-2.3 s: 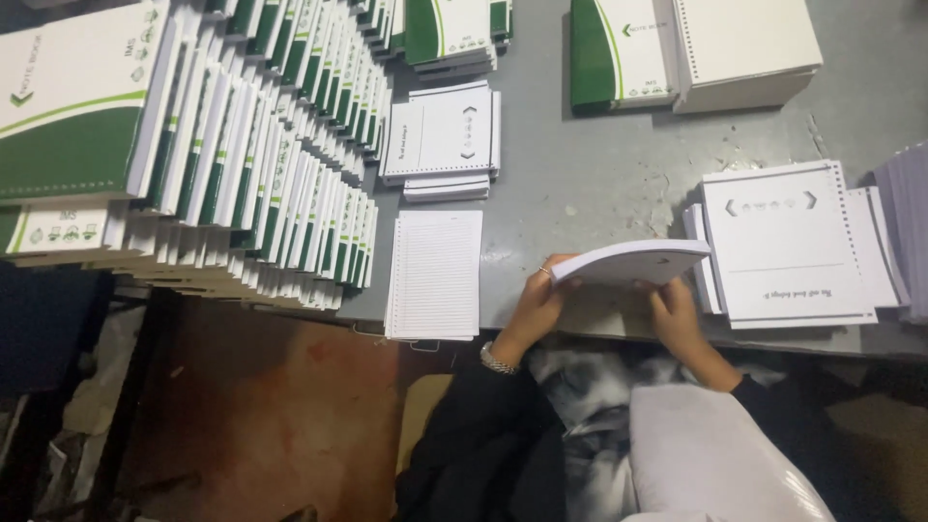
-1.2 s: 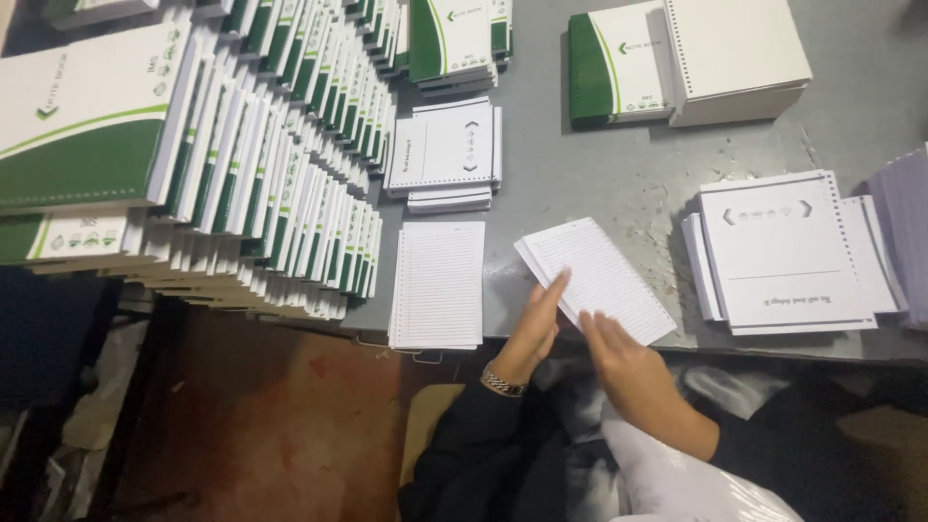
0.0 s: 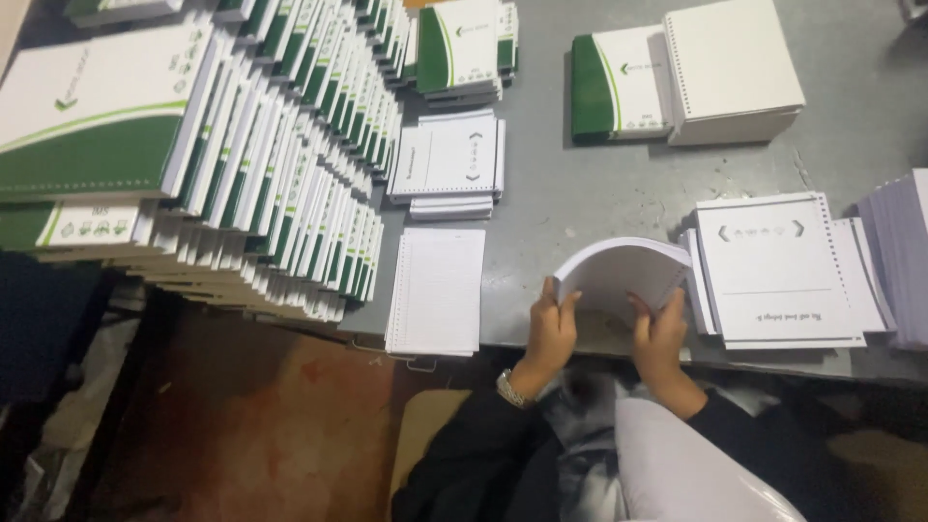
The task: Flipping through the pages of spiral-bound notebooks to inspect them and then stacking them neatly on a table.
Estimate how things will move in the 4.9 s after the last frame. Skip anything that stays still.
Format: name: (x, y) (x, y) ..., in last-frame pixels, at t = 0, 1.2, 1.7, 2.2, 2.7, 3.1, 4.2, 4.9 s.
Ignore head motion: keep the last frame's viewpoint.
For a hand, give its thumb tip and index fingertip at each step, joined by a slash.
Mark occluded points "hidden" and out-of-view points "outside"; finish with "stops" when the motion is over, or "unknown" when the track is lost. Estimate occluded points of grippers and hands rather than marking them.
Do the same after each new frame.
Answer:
thick stack of punched notebook pages with printed title sheet: (621, 273) (602, 301) (608, 288) (600, 297) (583, 298) stops
left hand: (572, 291)/(570, 281) (568, 288)/(558, 275) (561, 289)/(553, 263) (578, 309)/(601, 278) (601, 288)/(604, 290) (602, 299)/(605, 294) (600, 294)/(602, 286) (600, 292)/(604, 286)
right hand: (637, 296)/(653, 290) (626, 311)/(644, 286) (639, 303)/(641, 279) (630, 303)/(634, 286) (610, 302)/(628, 260) (602, 313)/(629, 262) stops

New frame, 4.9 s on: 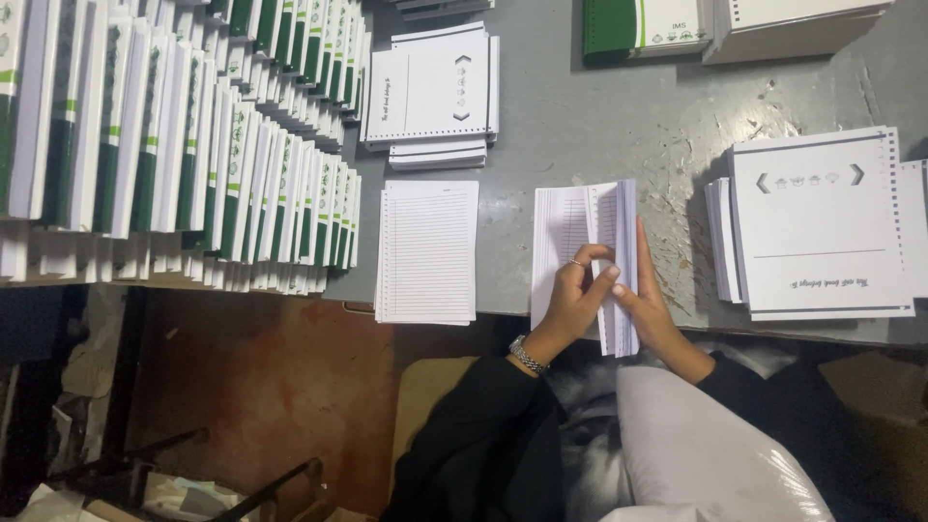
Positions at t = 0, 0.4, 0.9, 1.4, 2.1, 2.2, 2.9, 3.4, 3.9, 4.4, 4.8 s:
thick stack of punched notebook pages with printed title sheet: (586, 265) (586, 265) (585, 265) (585, 265) (586, 265) (586, 265) (588, 264) (598, 264) (598, 263) (604, 274) (604, 274)
thin bunch of lined sheets: hidden hidden hidden hidden hidden hidden hidden hidden hidden (603, 245) (504, 247)
left hand: (612, 263)/(617, 254) (608, 263)/(609, 241) (615, 267)/(617, 256) (597, 264)/(604, 235) (615, 266)/(616, 256) (616, 266)/(616, 256) (595, 265)/(581, 217) (617, 268)/(624, 254) (599, 265)/(595, 220) (611, 263)/(550, 218) (484, 232)/(448, 201)
right hand: (608, 282)/(640, 220) (608, 282)/(640, 219) (609, 281)/(639, 219) (609, 282)/(638, 219) (610, 281)/(640, 219) (609, 281)/(640, 220) (619, 276)/(644, 220) (632, 275)/(628, 250) (627, 272)/(633, 254) (640, 276)/(644, 261) (616, 304)/(603, 286)

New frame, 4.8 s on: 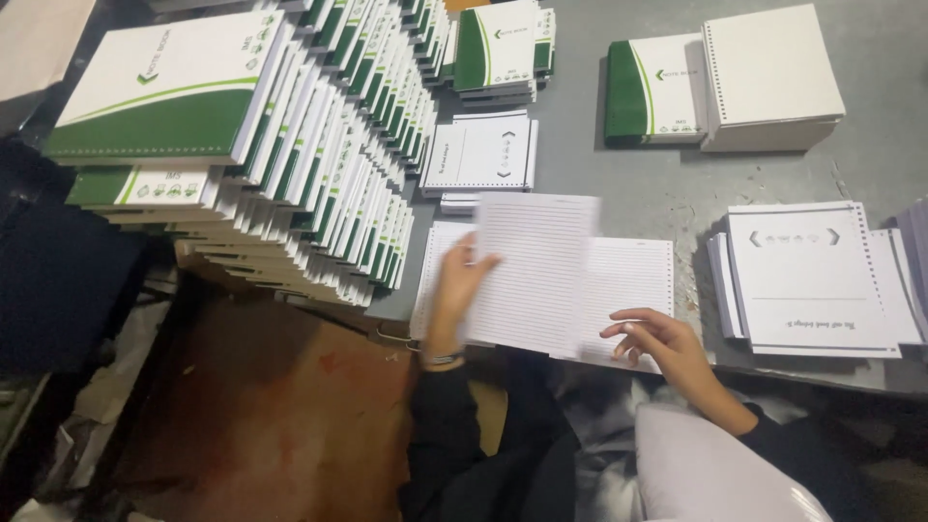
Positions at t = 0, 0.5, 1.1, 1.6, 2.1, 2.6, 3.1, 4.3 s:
thick stack of punched notebook pages with printed title sheet: (616, 302) (612, 300) (655, 278) (613, 259) (638, 284) (626, 292) (631, 285) (634, 286)
thin bunch of lined sheets: (532, 273) (466, 284) stops
left hand: (517, 257)/(487, 234) (450, 277)/(425, 253) (587, 274)/(591, 295) (575, 270)/(564, 251) (600, 290)/(591, 267) (595, 282)/(591, 272) stops
right hand: (628, 326)/(616, 312) (606, 361)/(587, 324) (690, 311)/(690, 293) (682, 311)/(674, 294) (664, 302)/(670, 274) (660, 292)/(651, 289) (661, 302)/(654, 295) (660, 301)/(657, 284)

